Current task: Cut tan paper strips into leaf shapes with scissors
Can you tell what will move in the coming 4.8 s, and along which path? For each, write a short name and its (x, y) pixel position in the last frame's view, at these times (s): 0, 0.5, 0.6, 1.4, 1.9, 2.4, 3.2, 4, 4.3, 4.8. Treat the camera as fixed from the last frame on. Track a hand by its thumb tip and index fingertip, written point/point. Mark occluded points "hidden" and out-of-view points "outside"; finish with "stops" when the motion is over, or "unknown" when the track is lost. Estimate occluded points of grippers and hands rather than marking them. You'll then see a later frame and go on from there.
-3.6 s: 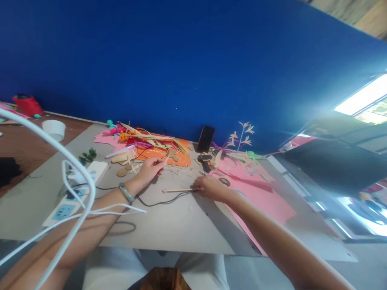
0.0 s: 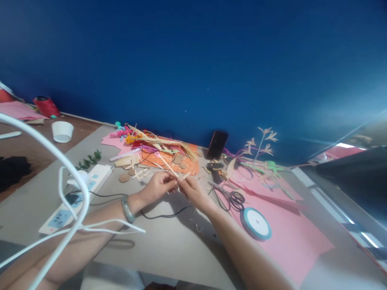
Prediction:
thin wooden stick with pink tip: (169, 166) (179, 159) (194, 149) (180, 157) (170, 165) (176, 163) (176, 162) (192, 149) (190, 158) (175, 167)
small tan paper strip: (182, 177) (181, 178) (182, 174) (184, 175) (183, 177) (179, 179) (179, 178) (179, 174) (168, 168) (160, 168)
left hand: (180, 181)/(178, 183) (178, 180)/(174, 183) (176, 177)/(173, 182) (177, 180)/(174, 183) (180, 183)/(177, 186) (176, 182)/(174, 184) (177, 182)/(174, 184) (174, 177)/(172, 181) (163, 170)/(161, 174) (153, 169)/(155, 171)
right hand: (178, 177)/(183, 189) (187, 172)/(189, 183) (195, 165)/(197, 177) (187, 171)/(190, 186) (179, 176)/(183, 193) (183, 174)/(189, 189) (183, 173)/(188, 188) (193, 165)/(196, 179) (192, 173)/(198, 179) (185, 181)/(188, 184)

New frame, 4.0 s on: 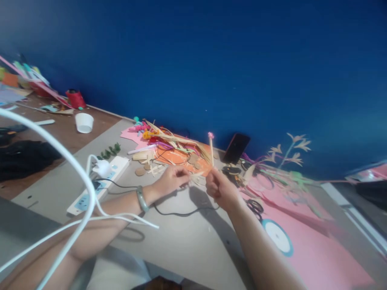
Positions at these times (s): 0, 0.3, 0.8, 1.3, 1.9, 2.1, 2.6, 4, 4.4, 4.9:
thin wooden stick with pink tip: (212, 151) (207, 159) (189, 166) (194, 163) (204, 161) (202, 162) (191, 165) (195, 162) (184, 166) (199, 158)
small tan paper strip: (196, 175) (184, 167) (175, 166) (193, 176) (190, 175) (191, 175) (189, 178) (192, 178) stops
left hand: (190, 177)/(188, 181) (179, 169)/(176, 172) (168, 167)/(170, 168) (193, 179)/(191, 182) (188, 177)/(184, 177) (192, 180)/(191, 182) (188, 176)/(186, 179) (191, 178)/(189, 180) stops
right hand: (212, 167)/(214, 182) (208, 174)/(214, 182) (199, 182)/(202, 186) (194, 179)/(194, 185) (194, 181)/(195, 178) (193, 181)/(194, 181) (192, 182)/(192, 188) (195, 176)/(198, 182) (191, 178)/(194, 190) (203, 172)/(205, 186)

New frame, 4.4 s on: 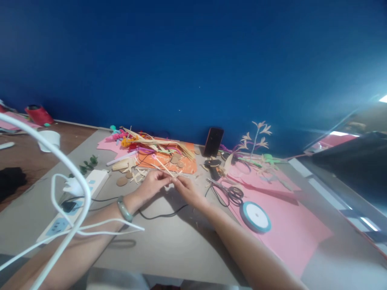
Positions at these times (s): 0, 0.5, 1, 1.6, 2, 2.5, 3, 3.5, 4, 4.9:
thin wooden stick with pink tip: (164, 168) (177, 157) (164, 166) (171, 160) (179, 154) (184, 159) (176, 162) (165, 170) (175, 160) (170, 186)
small tan paper strip: (175, 176) (176, 177) (176, 176) (175, 176) (175, 178) (173, 175) (171, 173) (175, 177) (174, 176) (167, 165)
left hand: (174, 179)/(172, 182) (173, 178)/(172, 180) (175, 180)/(173, 184) (174, 179)/(172, 181) (174, 180)/(172, 182) (171, 178)/(170, 181) (172, 177)/(170, 181) (174, 180)/(173, 182) (173, 178)/(171, 181) (166, 170)/(165, 170)
right hand: (172, 178)/(177, 188) (183, 169)/(187, 183) (173, 177)/(179, 189) (180, 169)/(184, 185) (185, 166)/(188, 181) (177, 178)/(181, 183) (174, 177)/(176, 185) (175, 177)/(179, 190) (182, 170)/(188, 183) (182, 186)/(183, 191)

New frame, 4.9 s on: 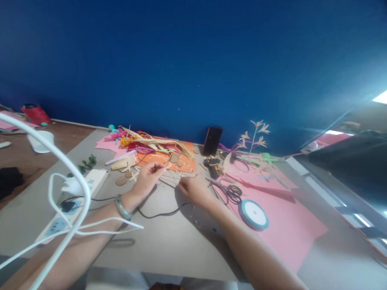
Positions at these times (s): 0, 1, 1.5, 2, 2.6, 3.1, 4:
thin wooden stick with pink tip: (170, 184) (183, 196) (183, 196) (183, 196) (183, 196) (183, 196) hidden
black-handled scissors: (229, 191) (229, 191) (229, 191) (229, 191) (227, 190) (197, 191) (182, 191)
small tan paper strip: (167, 164) (168, 171) (168, 171) (167, 170) (170, 174) (175, 176) (175, 176)
left hand: (166, 169)/(164, 169) (171, 173)/(169, 177) (170, 175)/(167, 176) (170, 174)/(168, 176) (173, 176)/(170, 176) (175, 177)/(176, 182) (174, 177)/(174, 182)
right hand: (181, 185)/(183, 189) (178, 194)/(182, 197) unknown

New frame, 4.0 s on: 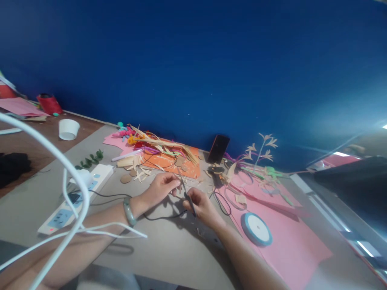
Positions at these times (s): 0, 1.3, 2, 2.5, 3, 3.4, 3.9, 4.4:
black-handled scissors: (187, 197) (188, 198) (190, 195) (201, 192) (197, 193) (200, 192) (201, 190) (192, 198)
small tan paper strip: (181, 180) (181, 182) (181, 187) (185, 196) (184, 196) (184, 197) (185, 195) (180, 177)
left hand: (180, 181)/(180, 187) (180, 183)/(180, 187) (181, 184)/(180, 188) (185, 197)/(182, 197) (185, 194)/(183, 195) (186, 198)/(181, 199) (187, 195)/(183, 197) (180, 179)/(178, 182)
right hand: (181, 201)/(191, 201) (179, 205)/(191, 202) (183, 198)/(195, 200) (187, 196)/(194, 194) (185, 200)/(193, 198) (186, 198)/(194, 196) (188, 195)/(196, 196) (183, 206)/(194, 201)

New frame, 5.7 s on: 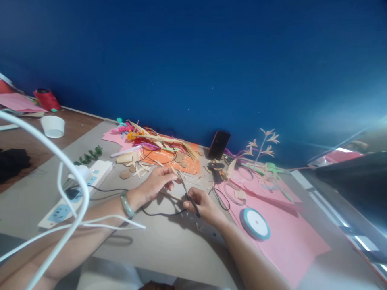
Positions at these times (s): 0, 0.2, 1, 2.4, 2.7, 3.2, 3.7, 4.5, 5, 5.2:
black-handled scissors: (187, 195) (187, 195) (187, 195) (188, 196) (188, 196) (188, 196) (193, 193) (201, 187) (196, 192) (191, 193)
small tan paper strip: (175, 172) (175, 171) (175, 171) (181, 186) (181, 185) (181, 186) (181, 189) (183, 193) (182, 184) (177, 177)
left hand: (178, 177)/(176, 181) (177, 177)/(176, 181) (177, 177)/(176, 180) (181, 182)/(181, 189) (181, 183)/(180, 190) (181, 183)/(180, 190) (180, 186)/(177, 191) (183, 191)/(180, 192) (183, 184)/(180, 185) (179, 180)/(177, 180)
right hand: (182, 204)/(191, 201) (183, 204)/(192, 201) (182, 205)/(193, 202) (183, 205)/(193, 200) (183, 206)/(194, 201) (182, 206)/(194, 201) (185, 200)/(196, 197) (187, 193)/(196, 192) (185, 197)/(196, 195) (184, 205)/(196, 199)

